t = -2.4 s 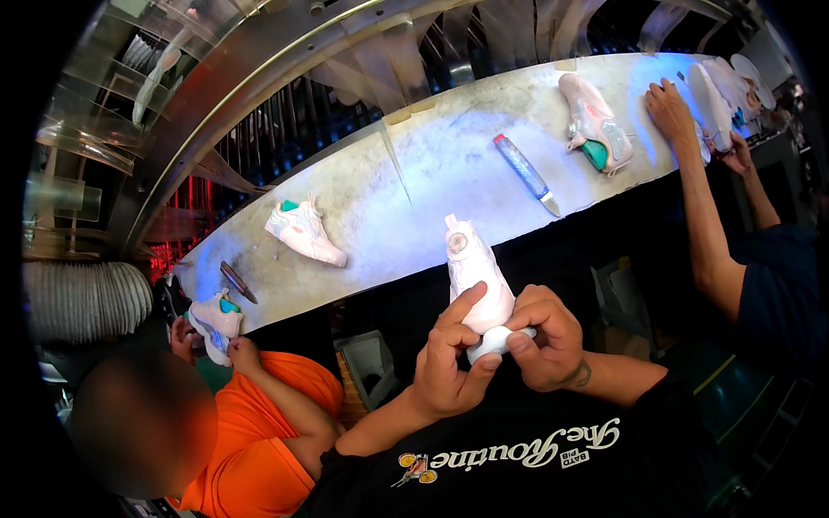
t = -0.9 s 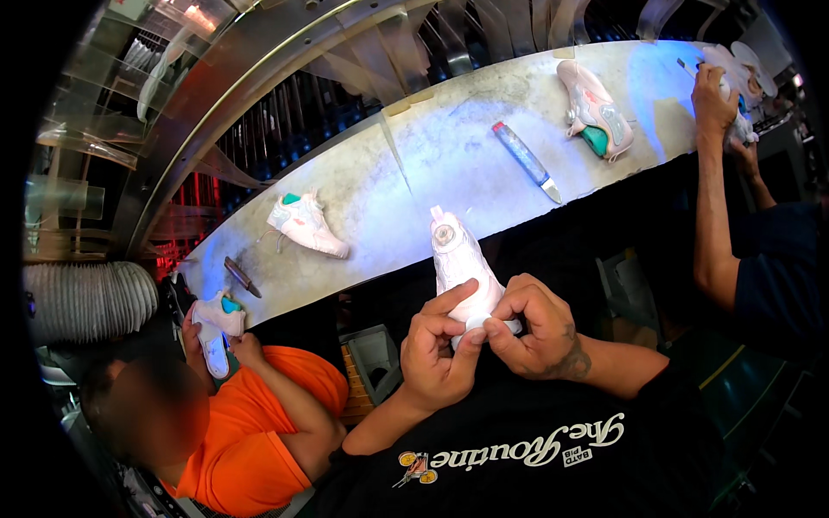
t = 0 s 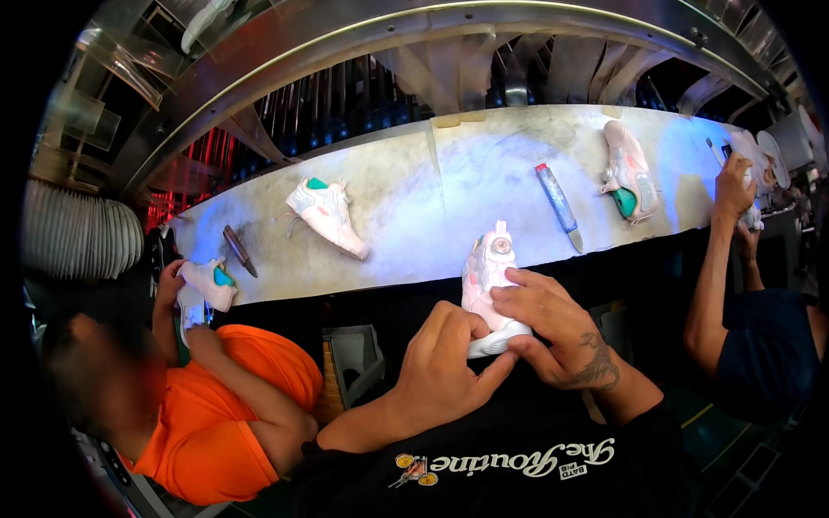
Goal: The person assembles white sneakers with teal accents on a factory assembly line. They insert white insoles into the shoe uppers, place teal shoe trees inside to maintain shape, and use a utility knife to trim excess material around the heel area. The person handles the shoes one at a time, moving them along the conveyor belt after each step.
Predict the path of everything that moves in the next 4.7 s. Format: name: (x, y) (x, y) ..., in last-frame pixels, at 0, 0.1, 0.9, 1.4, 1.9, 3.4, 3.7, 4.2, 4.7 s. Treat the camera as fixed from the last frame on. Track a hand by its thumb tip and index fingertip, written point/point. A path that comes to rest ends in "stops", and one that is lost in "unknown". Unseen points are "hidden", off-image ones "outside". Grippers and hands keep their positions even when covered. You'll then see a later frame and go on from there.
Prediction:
white and pink sneaker with teal last: (491, 291) (488, 292) (506, 277) (511, 282) (512, 277) (519, 300) (474, 290) (485, 292) (488, 288)
left hand: (505, 353)/(481, 334) (505, 356)/(480, 339) (517, 328)/(487, 311) (517, 327)/(493, 312) (510, 323)/(491, 309) (518, 319)/(490, 265) (478, 373)/(459, 287) (475, 348)/(478, 307) (491, 362)/(485, 330)
right hand: (508, 343)/(498, 303) (504, 346)/(495, 307) (529, 326)/(524, 294) (543, 328)/(535, 299) (522, 327)/(526, 296) (543, 345)/(547, 287) (493, 342)/(494, 304) (479, 358)/(497, 347) (492, 363)/(504, 347)

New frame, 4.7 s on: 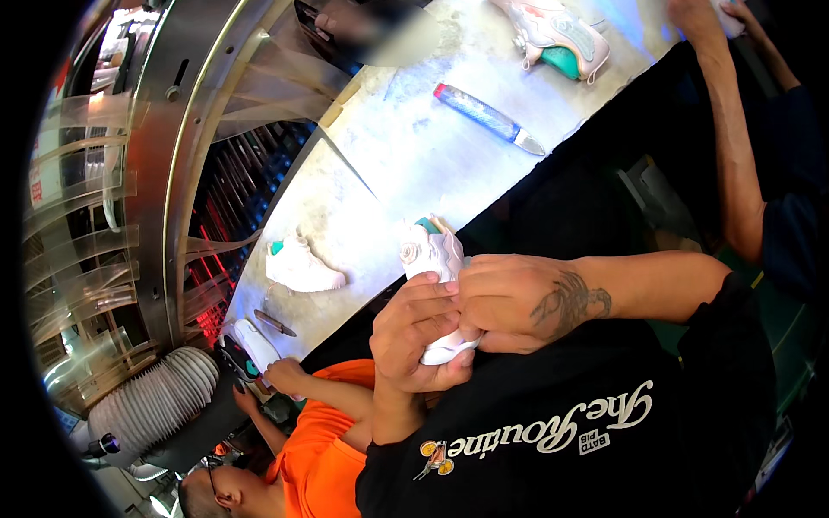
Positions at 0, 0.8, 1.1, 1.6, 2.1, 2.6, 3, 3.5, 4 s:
white and pink sneaker with teal last: (438, 272) (412, 268) (401, 264) (387, 264) (395, 262) (384, 261) (374, 258) (418, 258) (403, 231)
left hand: (476, 347)/(451, 319) (396, 327)/(387, 302) (446, 346)/(383, 300) (411, 313)/(362, 294) (410, 305)/(356, 283) (402, 293)/(350, 277) (383, 271)/(344, 267) (391, 258)/(371, 218) (435, 300)/(427, 260)
right hand: (483, 342)/(483, 326) (433, 338)/(423, 321) (424, 331)/(423, 310) (407, 318)/(410, 283) (428, 315)/(426, 295) (416, 286)/(411, 261) (395, 281)/(397, 243) (368, 217)/(387, 217) (325, 186)/(352, 195)

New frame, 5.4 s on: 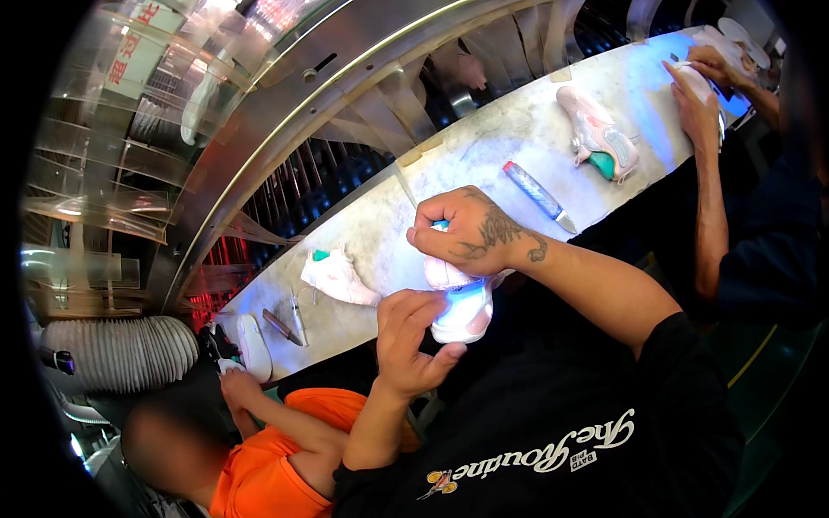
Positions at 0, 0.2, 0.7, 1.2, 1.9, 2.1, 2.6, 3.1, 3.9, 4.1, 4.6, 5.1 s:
white and pink sneaker with teal last: (456, 282) (457, 277) (442, 276) (471, 329) (468, 328) (465, 326) (465, 321) (465, 316) (458, 303) (445, 304) (436, 297) (410, 311)
left hand: (456, 334)/(447, 301) (461, 310)/(444, 290) (471, 310)/(432, 285) (495, 348)/(463, 319) (500, 367)/(466, 339) (498, 369)/(462, 337) (490, 347)/(453, 328) (487, 336)/(453, 323) (479, 325)/(449, 274) (475, 331)/(427, 268) (455, 328)/(406, 279) (432, 342)/(393, 304)
right hand: (411, 239)/(426, 242) (417, 232)/(424, 236) (466, 263)/(462, 210) (482, 357)/(472, 316) (484, 363)/(483, 327) (481, 362)/(485, 328) (474, 351)/(475, 313) (485, 340)/(466, 294) (475, 333)/(465, 274) (479, 337)/(450, 279) (468, 318)/(449, 278) (443, 324)/(429, 310)

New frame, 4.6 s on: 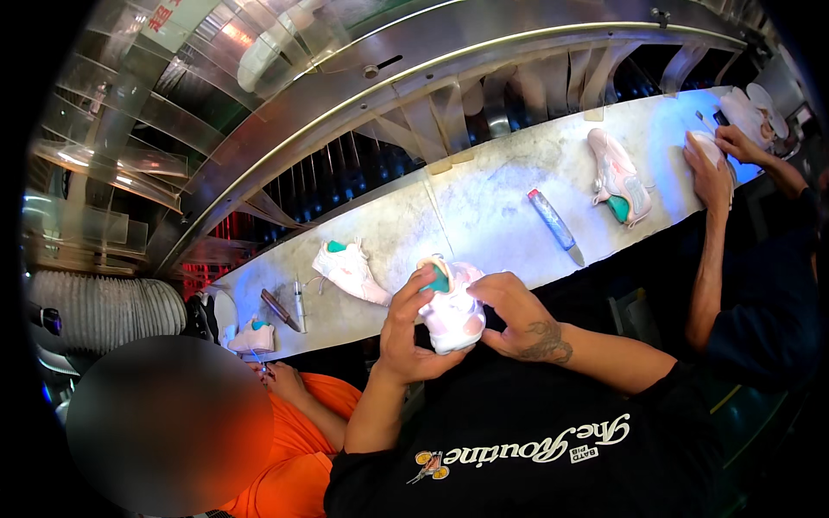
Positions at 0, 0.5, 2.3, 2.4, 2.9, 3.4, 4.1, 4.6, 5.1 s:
white and pink sneaker with teal last: (452, 306) (423, 315) (412, 307) (413, 305) (432, 283) (439, 284) (439, 281) (454, 285) (486, 279)
left hand: (463, 337)/(430, 286) (438, 347)/(410, 307) (426, 336)/(405, 299) (426, 335)/(405, 297) (436, 315)/(429, 299) (447, 312)/(429, 312) (445, 307)/(425, 304) (468, 322)/(418, 281) (505, 322)/(469, 263)
right hand: (476, 329)/(468, 290) (451, 331)/(442, 316) (437, 327)/(436, 299) (437, 326)/(435, 294) (452, 308)/(445, 254) (450, 312)/(453, 252) (440, 305)/(460, 255) (467, 311)/(472, 239) (486, 306)/(503, 224)

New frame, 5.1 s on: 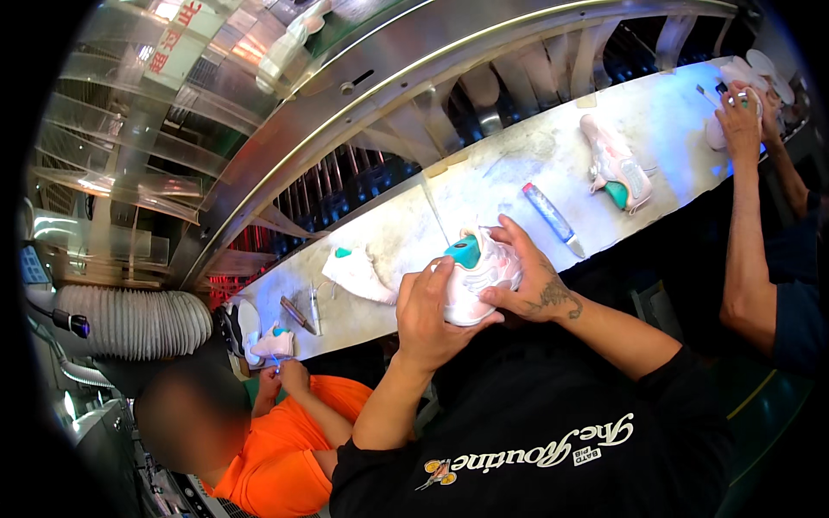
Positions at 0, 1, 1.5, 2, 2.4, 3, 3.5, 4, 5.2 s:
white and pink sneaker with teal last: (479, 276) (504, 268) (482, 295) (491, 303) (502, 302) (504, 304) (498, 305) (505, 301) (468, 259)
blue utility knife with red end: (552, 218) (552, 218) (529, 208) (518, 229) (547, 243) (561, 247) (529, 239) (555, 244) (508, 225)
left hand: (502, 319)/(454, 260) (532, 321)/(489, 230) (511, 326)/(472, 259) (518, 329)/(490, 264) (531, 326)/(502, 259) (533, 335)/(511, 279) (531, 337)/(502, 277) (534, 331)/(512, 274) (480, 291)/(453, 225)
right hand: (481, 303)/(499, 221) (544, 286)/(542, 248) (520, 203)/(517, 191) (534, 179)/(506, 205) (572, 191)/(542, 217) (599, 191)/(570, 213) (541, 183)/(518, 212) (575, 180)/(555, 205) (518, 178)/(509, 206)

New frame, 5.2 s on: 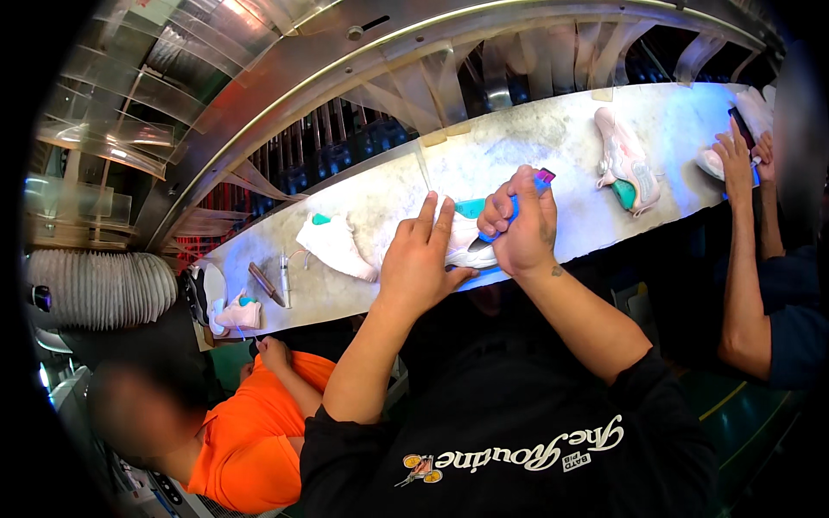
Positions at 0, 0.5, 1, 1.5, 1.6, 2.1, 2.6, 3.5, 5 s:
white and pink sneaker with teal last: (460, 240) (467, 240) (470, 244) (468, 243) (471, 246) (468, 255) (471, 256) (464, 256) (460, 256)
blue utility knife with red end: (513, 210) (520, 230) (514, 224) (486, 237) (493, 236) (525, 201) (544, 211) (554, 229) (547, 251)
left hand: (468, 275)/(449, 201) (467, 272)/(454, 204) (459, 274)/(456, 216) (460, 271)/(459, 215) (460, 274)/(462, 219) (488, 273)/(468, 226) (493, 271)/(467, 228) stops
right hand: (532, 160)/(517, 189) (533, 189)/(517, 222) (492, 243)/(502, 200) (461, 267)/(486, 213) (469, 264)/(486, 211) (497, 172)/(500, 207) (546, 165)/(541, 201) (556, 186)/(553, 217) (540, 217)/(544, 240)

